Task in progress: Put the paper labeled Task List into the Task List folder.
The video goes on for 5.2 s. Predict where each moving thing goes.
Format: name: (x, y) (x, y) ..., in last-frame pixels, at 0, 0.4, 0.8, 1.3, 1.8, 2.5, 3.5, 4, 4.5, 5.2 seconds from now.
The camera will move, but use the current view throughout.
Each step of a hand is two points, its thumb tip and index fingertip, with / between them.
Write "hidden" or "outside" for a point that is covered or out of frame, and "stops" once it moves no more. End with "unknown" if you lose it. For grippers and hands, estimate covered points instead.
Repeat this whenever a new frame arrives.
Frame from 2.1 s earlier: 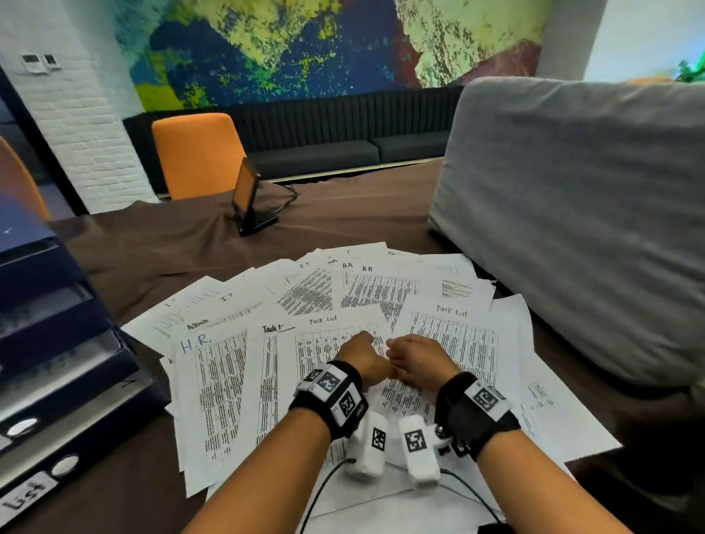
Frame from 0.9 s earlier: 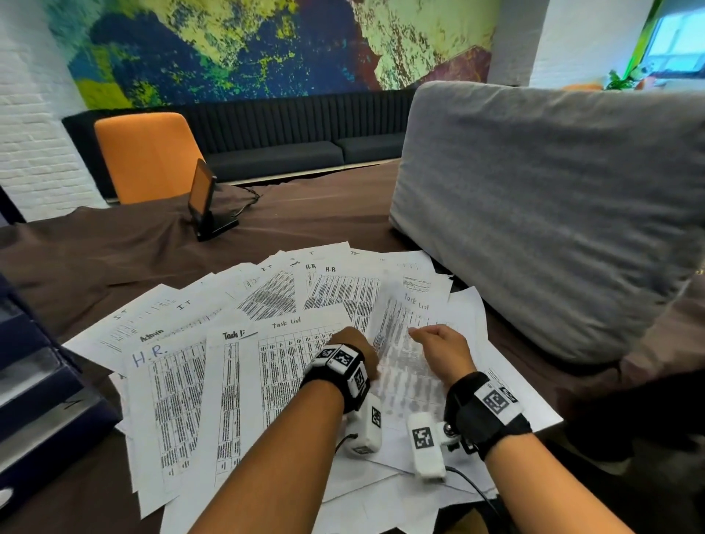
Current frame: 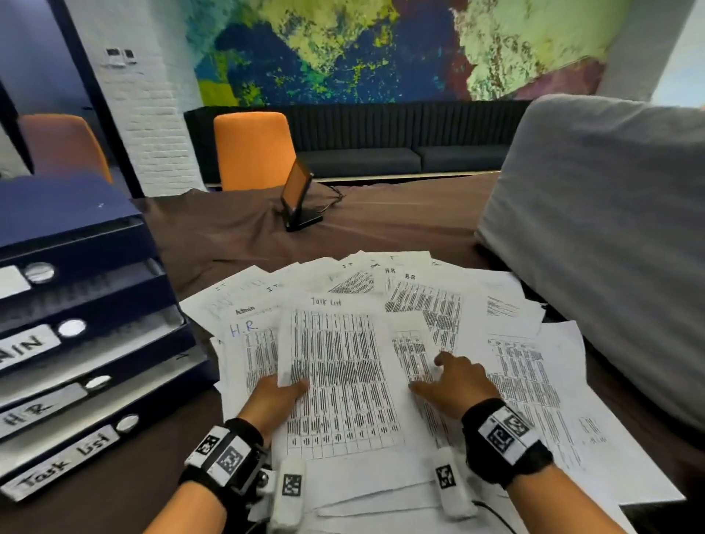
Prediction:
Task List sheet with thin heading: (339, 380) (338, 384) (308, 359) (297, 359) (288, 361) hidden hidden hidden hidden hidden
Task List sheet with thin heading: (413, 361) (418, 364) (455, 308) (462, 292) (379, 369) (307, 386) (295, 374) (295, 375) hidden hidden
Task List sheet with bold heading: (307, 380) (307, 380) (307, 380) (307, 380) (332, 366) (367, 348) (445, 328) (394, 342) (295, 357) (199, 293)
left hand: (309, 378)/(304, 391) (311, 378)/(303, 394) (273, 371)/(280, 364) (252, 373)/(258, 370) (306, 354)/(307, 363) (269, 389)/(268, 388) (247, 380)/(250, 375) (270, 362)/(278, 364) (250, 353)/(247, 346) (212, 334)/(220, 331)
right hand: (411, 381)/(436, 360) (429, 381)/(437, 379) (507, 310)/(497, 316) (513, 299)/(503, 299) (420, 344)/(417, 356) (381, 376)/(397, 377) (502, 323)/(497, 322) (450, 324)/(446, 326) (420, 341)/(424, 343) (420, 346)/(422, 354)

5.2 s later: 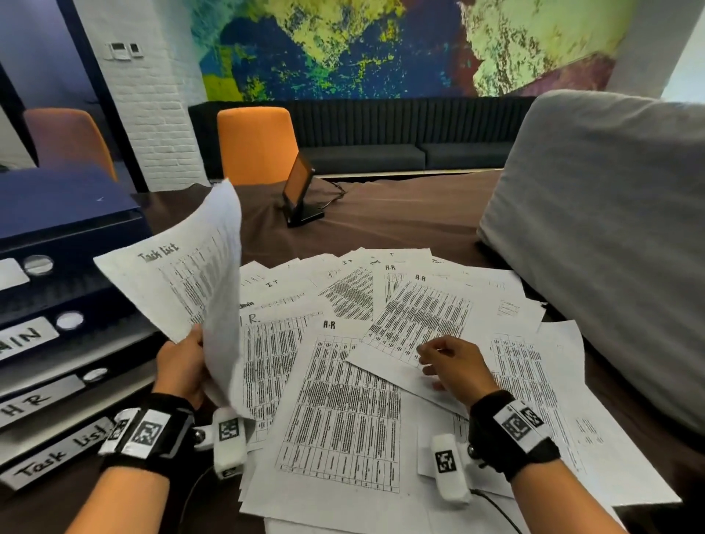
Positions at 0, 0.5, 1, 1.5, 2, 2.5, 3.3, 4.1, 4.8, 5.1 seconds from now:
Task List sheet with bold heading: (198, 286) (343, 282) (361, 306) (355, 296) (325, 311) (194, 376) (141, 394) (32, 421) outside outside
left hand: (210, 327)/(219, 324) (283, 286)/(292, 287) (323, 319)/(315, 302) (309, 298)/(309, 284) (286, 320)/(291, 323) (136, 352)/(160, 352) (61, 482)/(113, 445) outside/(22, 430) outside outside
right hand: (418, 343)/(420, 351) (420, 312)/(408, 305) (416, 314)/(404, 292) (432, 300)/(412, 292) (401, 357)/(394, 364) (329, 304)/(304, 331) (288, 294)/(253, 321) (225, 264)/(183, 304) (191, 304)/(184, 323) (162, 349)/(164, 359)

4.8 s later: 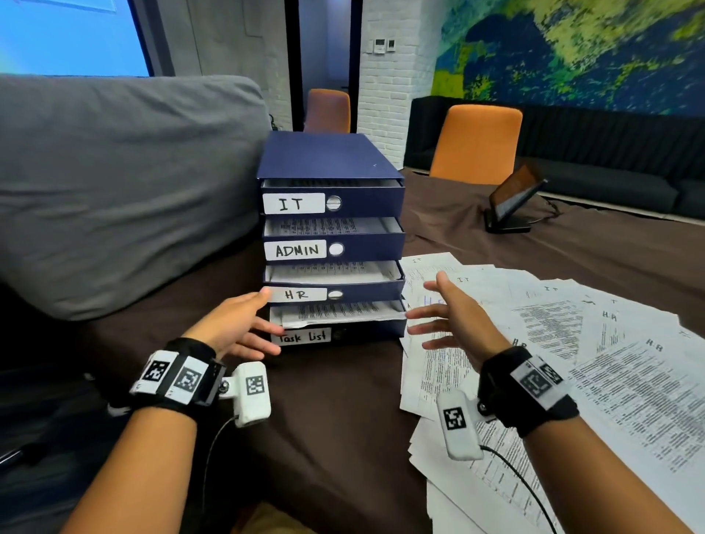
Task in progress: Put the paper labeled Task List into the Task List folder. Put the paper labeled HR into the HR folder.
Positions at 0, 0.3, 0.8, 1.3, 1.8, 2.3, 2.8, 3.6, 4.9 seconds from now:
HR sheet with black heading: (650, 402) (650, 402) (650, 402) (650, 402) (648, 387) (573, 382) (577, 318) (495, 354) (491, 389)
HR sheet with black heading: (606, 336) (606, 336) (606, 336) (606, 336) (606, 336) (606, 336) (630, 356) (662, 381) (522, 366)
left hand: (270, 285)/(279, 294) (283, 290)/(288, 298) (414, 318)/(416, 321) (612, 385)/(573, 345) (589, 385)/(567, 374) (532, 379)/(487, 353) (499, 360)/(497, 352) (475, 369)/(436, 344) (500, 370)/(475, 366)
right hand: (437, 272)/(418, 284) (404, 298)/(398, 306) (474, 331)/(470, 334) outside outside (618, 420)/(622, 425) (655, 349)/(644, 358) (669, 427)/outside (589, 428)/(584, 425)

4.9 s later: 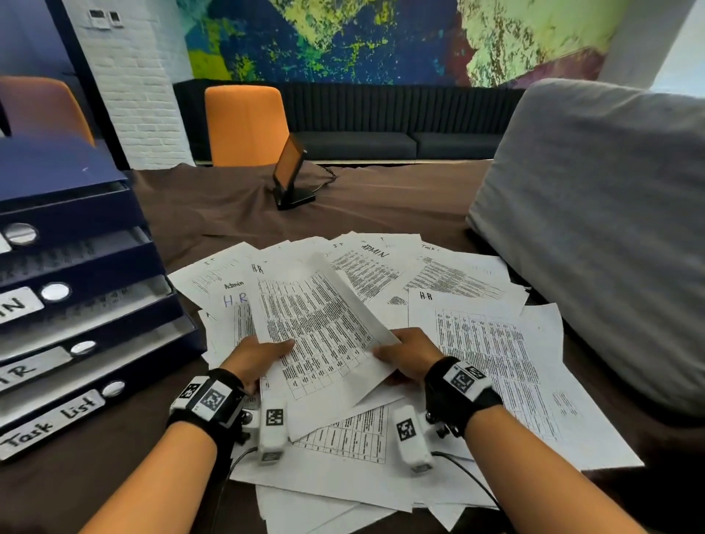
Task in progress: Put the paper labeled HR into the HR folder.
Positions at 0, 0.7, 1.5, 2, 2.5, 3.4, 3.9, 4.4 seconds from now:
HR sheet with black heading: (319, 325) (335, 331) (340, 340) (299, 333) (162, 204) (228, 269) (240, 265) hidden
HR sheet with black heading: (487, 358) (474, 366) (479, 250) (374, 355) (254, 274) (302, 347) (307, 351) (263, 318)
HR sheet with black heading: (350, 435) (350, 435) (350, 435) (350, 435) (350, 435) (382, 330) (444, 261) (325, 341)
left hand: (301, 338)/(288, 343) (314, 347)/(304, 343) (301, 337)/(302, 337) (300, 311)/(292, 331) (211, 287)/(201, 283) (242, 338)/(238, 338) (249, 334)/(248, 336) (282, 329)/(269, 338)
right hand: (374, 350)/(371, 350) (484, 354)/(539, 336) (536, 220)/(530, 218) (413, 305)/(409, 310) (419, 300)/(429, 305) (417, 330)/(422, 330) (473, 276)/(475, 277) (361, 334)/(364, 332)

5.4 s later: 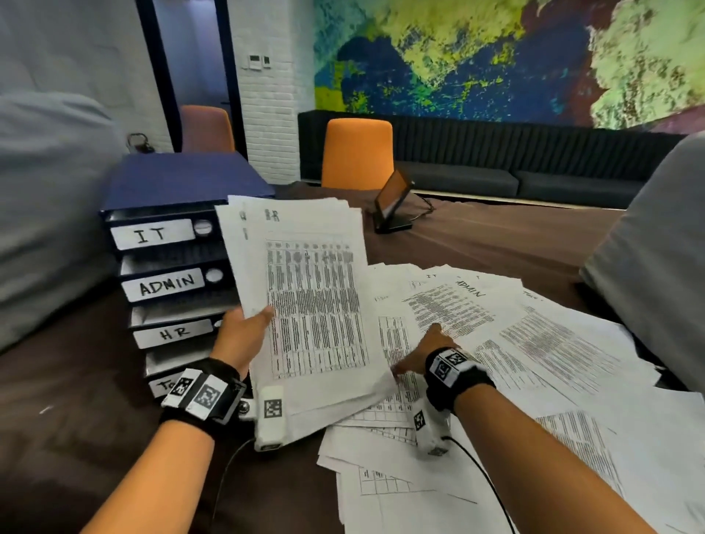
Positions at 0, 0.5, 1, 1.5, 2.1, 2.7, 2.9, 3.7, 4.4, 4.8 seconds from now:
HR sheet with black heading: (314, 308) (321, 329) (363, 373) hidden hidden hidden hidden hidden hidden hidden
H.R. sheet with blue heading: (394, 369) (394, 337) (483, 286) (382, 357) (414, 317) (426, 310) (439, 262) (337, 309) (295, 382) (265, 364)
left hand: (270, 308)/(270, 302) (275, 329)/(277, 324) (317, 355)/(325, 354) (319, 337)/(327, 345) (372, 311)/(370, 304) (389, 282)/(388, 265) (398, 248)/(397, 231) (277, 287)/(283, 257) (157, 375)/(184, 348) (131, 355)/(159, 339)
right hand: (392, 366)/(440, 329) (421, 346)/(423, 350) (527, 302)/(528, 303) (422, 348)/(420, 356) (457, 319)/(454, 314) (461, 283)/(460, 276) (485, 250)/(483, 238) (409, 306)/(404, 278) (367, 337)/(358, 336) (327, 327)/(319, 327)

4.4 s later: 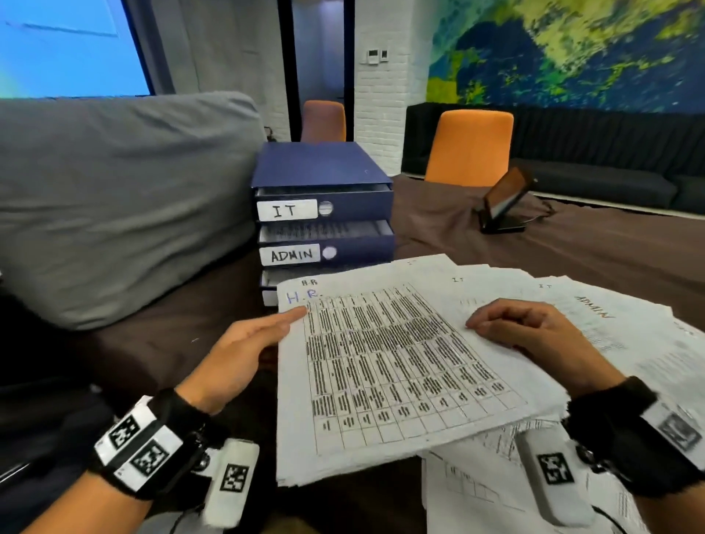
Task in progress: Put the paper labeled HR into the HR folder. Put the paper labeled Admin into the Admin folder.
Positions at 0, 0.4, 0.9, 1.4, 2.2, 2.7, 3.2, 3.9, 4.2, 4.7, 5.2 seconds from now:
H.R. sheet with blue heading: (391, 363) (364, 343) (333, 307) (332, 302) (341, 280) (339, 281) (301, 280) stops
ADMIN sheet with capital heading: (589, 322) (589, 322) (589, 322) (589, 322) (589, 322) (589, 322) (589, 322) (589, 322) (558, 335) (524, 342) (541, 346)
left hand: (285, 328)/(306, 310) (266, 308)/(287, 299) (259, 277)/(280, 284) (282, 317)/(286, 311) (318, 283)/(311, 285) (336, 288)/(311, 290) (394, 284)/(386, 287) (546, 382)/(543, 381) (523, 347)/(505, 335) (491, 335)/(461, 320) (489, 339)/(486, 343)
right hand: (478, 333)/(470, 330) (435, 315)/(428, 314) (422, 270)/(410, 279) (361, 338)/(375, 306) (344, 304)/(351, 285) (331, 305)/(349, 289) (390, 293)/(397, 280) (559, 352)/(564, 361) (584, 366)/(577, 365) (567, 359)/(561, 367) (620, 382)/(619, 390)

